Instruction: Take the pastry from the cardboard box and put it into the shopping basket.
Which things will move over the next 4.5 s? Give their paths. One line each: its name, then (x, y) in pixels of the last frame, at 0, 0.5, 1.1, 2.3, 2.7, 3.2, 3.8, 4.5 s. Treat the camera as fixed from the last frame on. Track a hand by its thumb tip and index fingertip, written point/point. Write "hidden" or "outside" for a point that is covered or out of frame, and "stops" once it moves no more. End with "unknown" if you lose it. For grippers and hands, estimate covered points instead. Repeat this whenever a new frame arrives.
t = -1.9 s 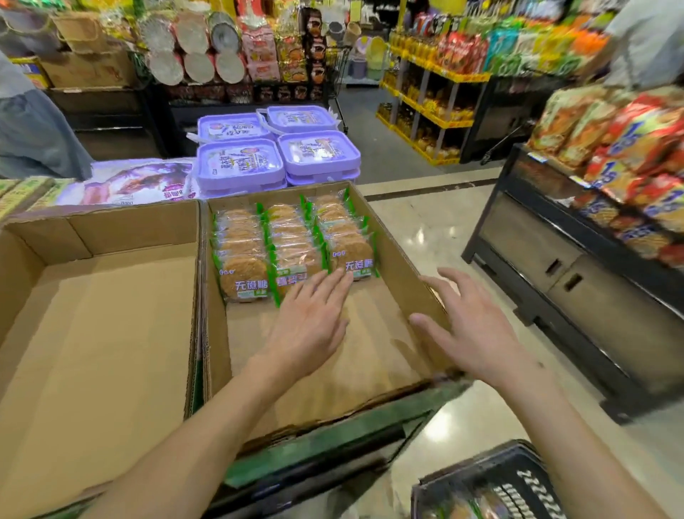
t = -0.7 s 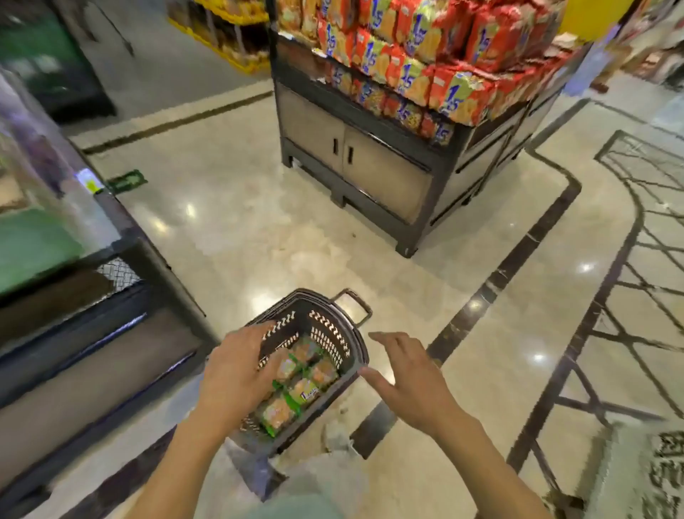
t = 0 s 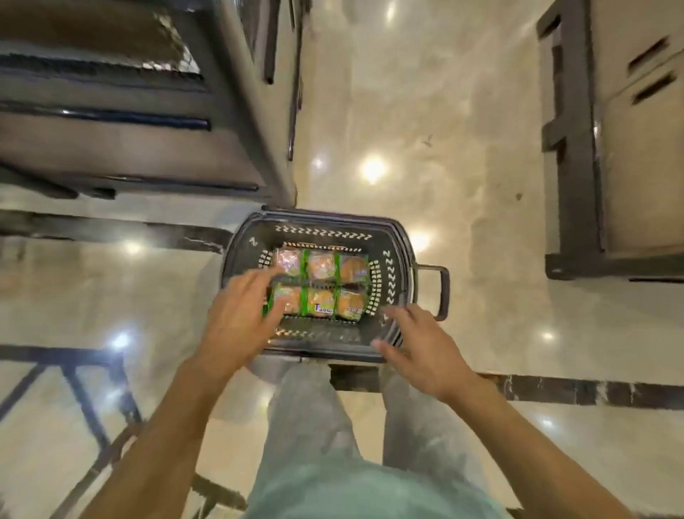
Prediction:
round pastry in clear green-edged wrapper: (351, 304) (351, 304) (347, 307) (395, 255) (382, 245) (196, 203) hidden outside
round pastry in clear green-edged wrapper: (354, 268) (354, 268) (354, 268) (357, 271) (314, 243) outside hidden hidden
left hand: (287, 294)/(280, 273) (316, 285)/(313, 272) (315, 285)/(315, 271) (354, 280)/(351, 268) (318, 253)/(301, 239) outside unknown
right hand: (375, 338)/(382, 304) (343, 302)/(348, 290) (348, 305)/(347, 292) (391, 249)/(398, 246) (374, 233)/(383, 228) (90, 265)/(142, 123) unknown

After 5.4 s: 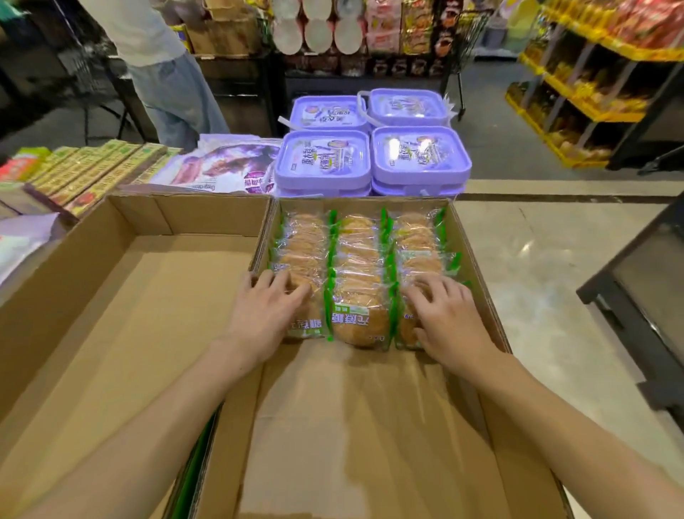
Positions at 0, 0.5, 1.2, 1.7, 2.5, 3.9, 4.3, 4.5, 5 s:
left hand: (268, 328)/(294, 294) (314, 328)/(319, 268) (418, 401)/(421, 337) unknown
right hand: (430, 339)/(411, 295) (422, 338)/(409, 279) (481, 443)/(505, 392) unknown

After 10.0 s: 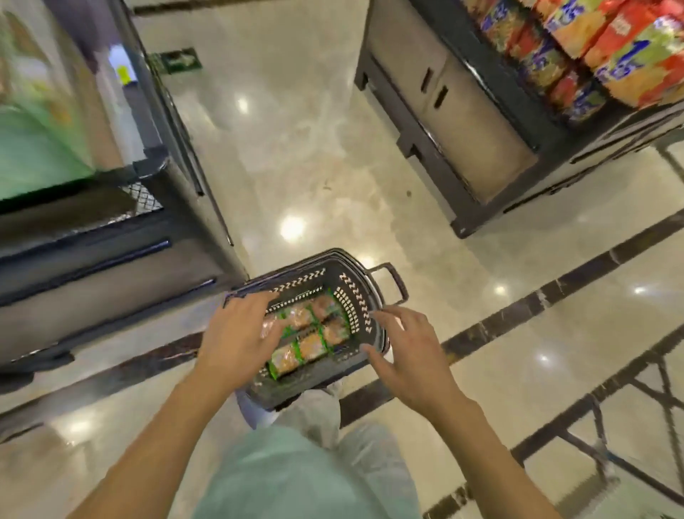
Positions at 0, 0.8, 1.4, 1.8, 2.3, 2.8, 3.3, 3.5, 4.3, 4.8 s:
round pastry in clear green-edged wrapper: (283, 360) (283, 360) (289, 352) (313, 334) (300, 308) (210, 259) outside outside outside outside
round pastry in clear green-edged wrapper: (271, 326) (271, 326) (272, 327) (274, 327) (260, 319) (123, 315) outside outside outside outside
left hand: (284, 322)/(274, 305) (277, 340)/(261, 337) (273, 333)/(262, 320) (275, 339)/(265, 324) (261, 316)/(253, 317) (135, 313)/(96, 301) outside outside outside outside
right hand: (365, 343)/(373, 321) (300, 360)/(294, 343) (301, 356)/(289, 343) (312, 338)/(311, 325) (303, 312)/(304, 300) (219, 272)/(229, 222) outside outside outside outside

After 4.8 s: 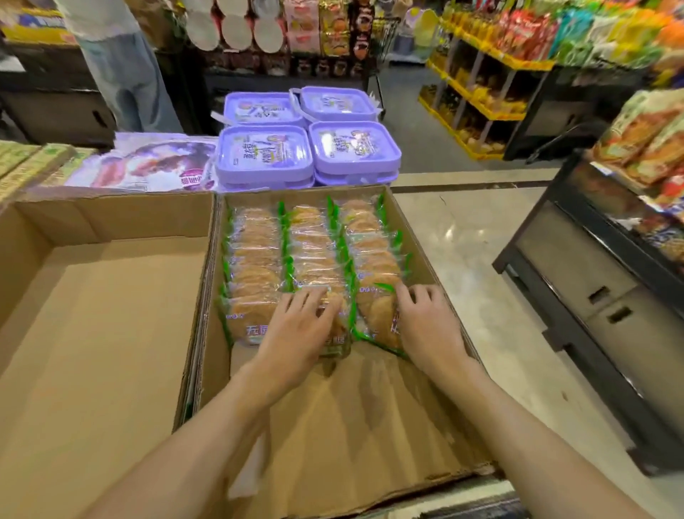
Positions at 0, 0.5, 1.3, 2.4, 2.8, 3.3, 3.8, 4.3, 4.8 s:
round pastry in clear green-edged wrapper: (385, 316) (383, 305) stops
left hand: (306, 344)/(327, 304) (305, 355)/(334, 306) (318, 340)/(337, 290) outside outside outside outside outside outside
right hand: (407, 332)/(402, 294) (417, 331)/(376, 301) (385, 328)/(389, 282) outside unknown

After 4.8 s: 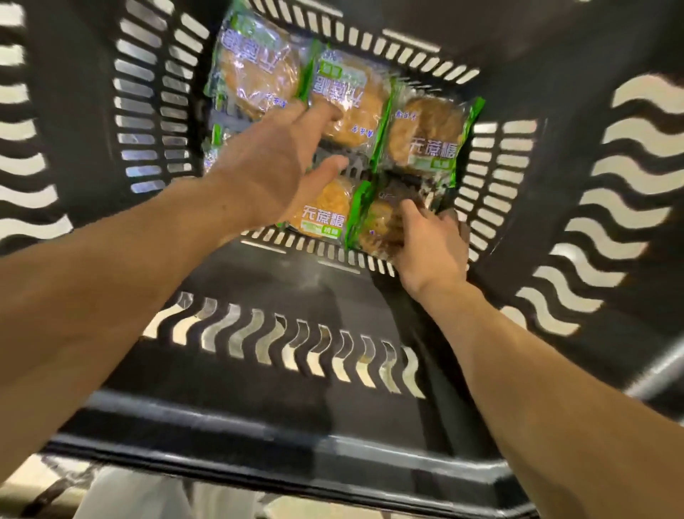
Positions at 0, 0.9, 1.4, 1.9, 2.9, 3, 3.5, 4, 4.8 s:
round pastry in clear green-edged wrapper: (387, 223) (445, 199) (665, 234) hidden hidden hidden hidden hidden hidden
round pastry in clear green-edged wrapper: (427, 134) (449, 127) hidden hidden hidden hidden hidden hidden hidden
left hand: (345, 157)/(337, 112) (397, 140)/(417, 100) unknown
right hand: (399, 245)/(403, 216) (462, 195)/(494, 191) unknown

